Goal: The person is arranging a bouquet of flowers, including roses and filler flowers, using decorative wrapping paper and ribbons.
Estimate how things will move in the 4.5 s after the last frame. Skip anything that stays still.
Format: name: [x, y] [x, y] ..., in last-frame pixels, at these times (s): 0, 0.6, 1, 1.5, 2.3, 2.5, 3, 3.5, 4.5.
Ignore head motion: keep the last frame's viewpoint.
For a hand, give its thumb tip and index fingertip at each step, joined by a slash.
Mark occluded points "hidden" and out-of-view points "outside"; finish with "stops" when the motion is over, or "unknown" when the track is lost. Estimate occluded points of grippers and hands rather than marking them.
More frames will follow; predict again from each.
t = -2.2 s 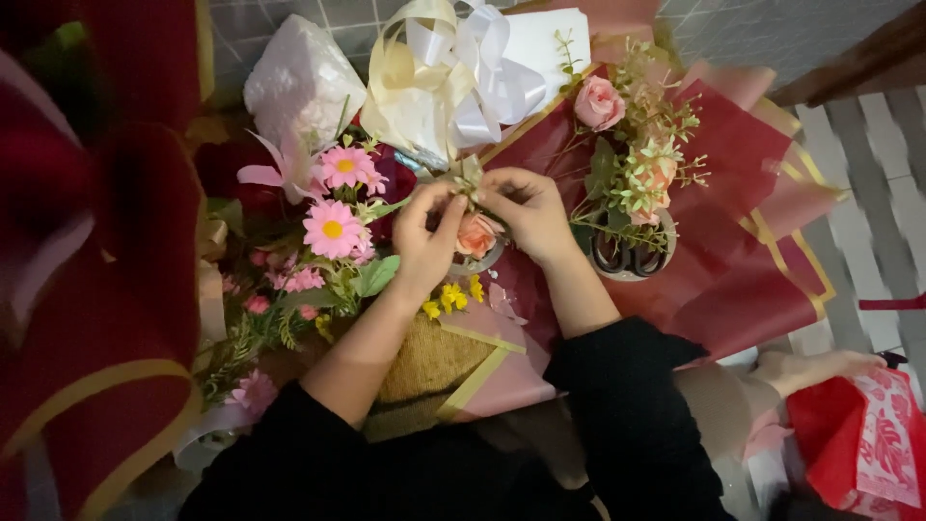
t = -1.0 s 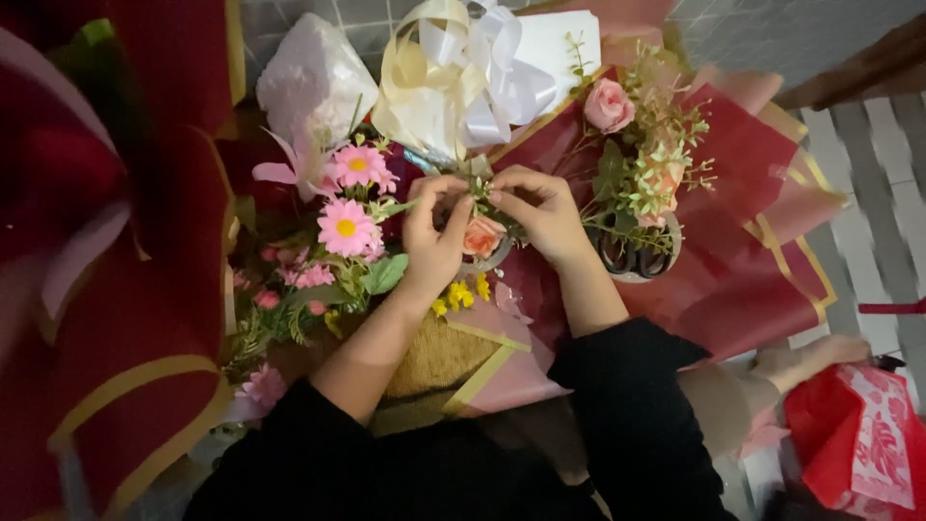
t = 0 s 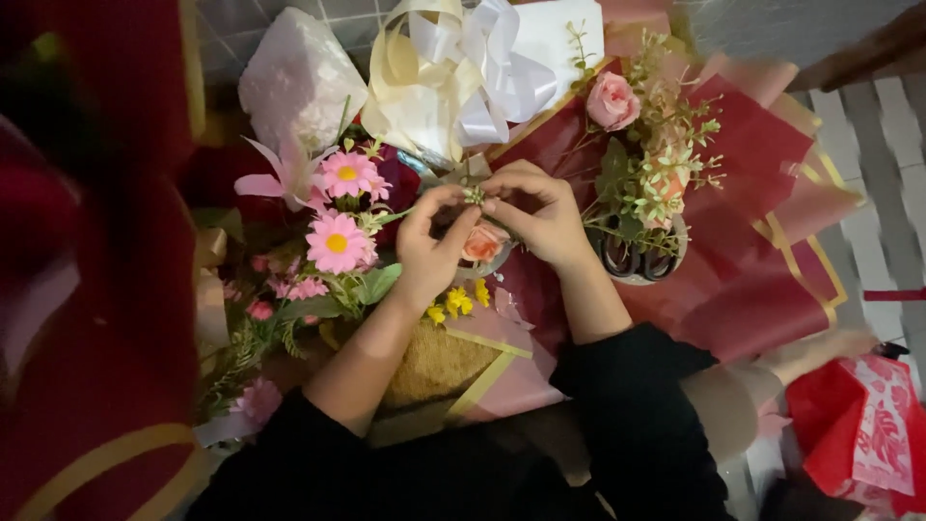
left hand: [481, 207]/[469, 192] [477, 206]/[477, 191] [479, 214]/[480, 205] [471, 202]/[454, 184] [456, 199]/[461, 200] [460, 201]/[464, 201] [470, 205]/[472, 201] stops
right hand: [481, 206]/[482, 191] [478, 212]/[478, 200] [481, 212]/[480, 212] [479, 209]/[472, 198] [480, 204]/[481, 206] stops

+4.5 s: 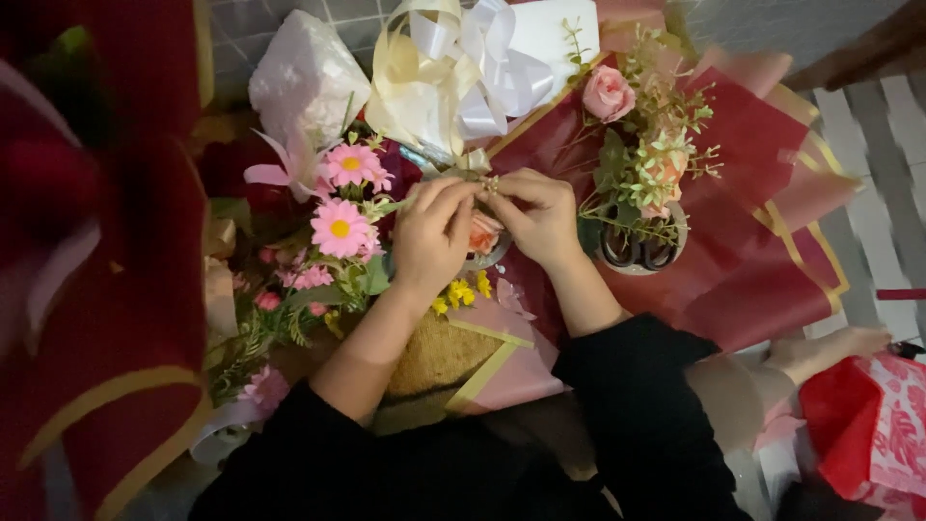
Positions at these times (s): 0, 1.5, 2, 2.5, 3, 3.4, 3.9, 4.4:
peach rose stem with leaves and filler sprigs: [483, 211] [451, 183] [461, 174] [462, 157] [461, 155] [472, 162] [472, 158] [477, 151]
left hand: [469, 193]/[481, 186] [464, 205]/[465, 191] [485, 218]/[476, 200] [485, 213]/[453, 179] [464, 200]/[450, 177] [475, 208]/[484, 206] [491, 220]/[466, 183] [497, 219]/[458, 158]
right hand: [485, 194]/[483, 193] [491, 203]/[496, 164] [494, 187]/[493, 183] [499, 180]/[503, 179] [512, 167]/[524, 182] [494, 197]/[490, 194] [514, 199]/[502, 187] [511, 208]/[495, 201]

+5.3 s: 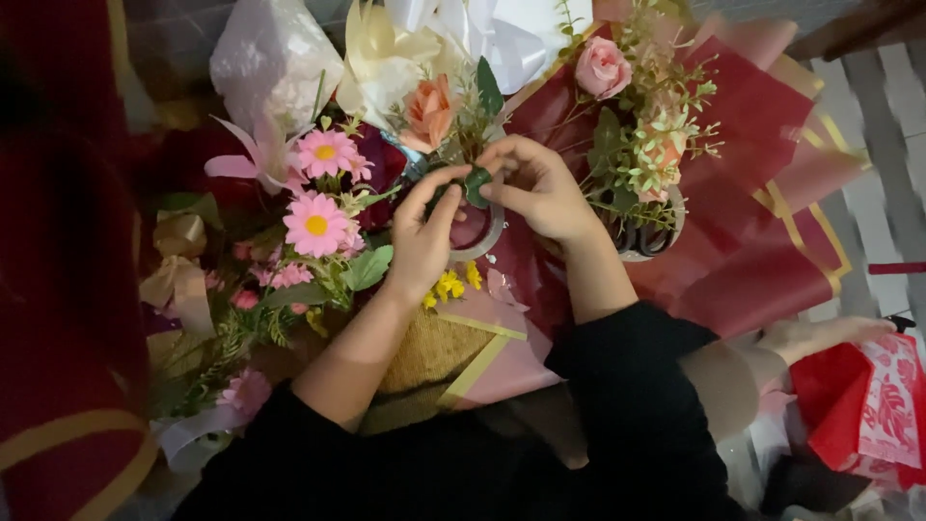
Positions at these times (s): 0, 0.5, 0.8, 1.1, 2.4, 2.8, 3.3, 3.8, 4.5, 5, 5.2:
left hand: [457, 183]/[469, 168] [469, 185]/[463, 166] [461, 183]/[463, 160] [476, 192]/[479, 169] [462, 184]/[465, 177] [449, 179]/[465, 172] [457, 185]/[464, 164] [453, 185]/[460, 172] [478, 201]/[479, 190] [480, 205]/[473, 180] [476, 203]/[469, 172]
right hand: [478, 191]/[479, 164] [477, 195]/[480, 151] [477, 193]/[485, 162] [473, 194]/[481, 163] [473, 184]/[472, 169] [482, 183]/[472, 176] [482, 181]/[477, 169] [493, 167]/[492, 144] [511, 163]/[511, 149] [485, 193]/[485, 182] [480, 193]/[475, 184]

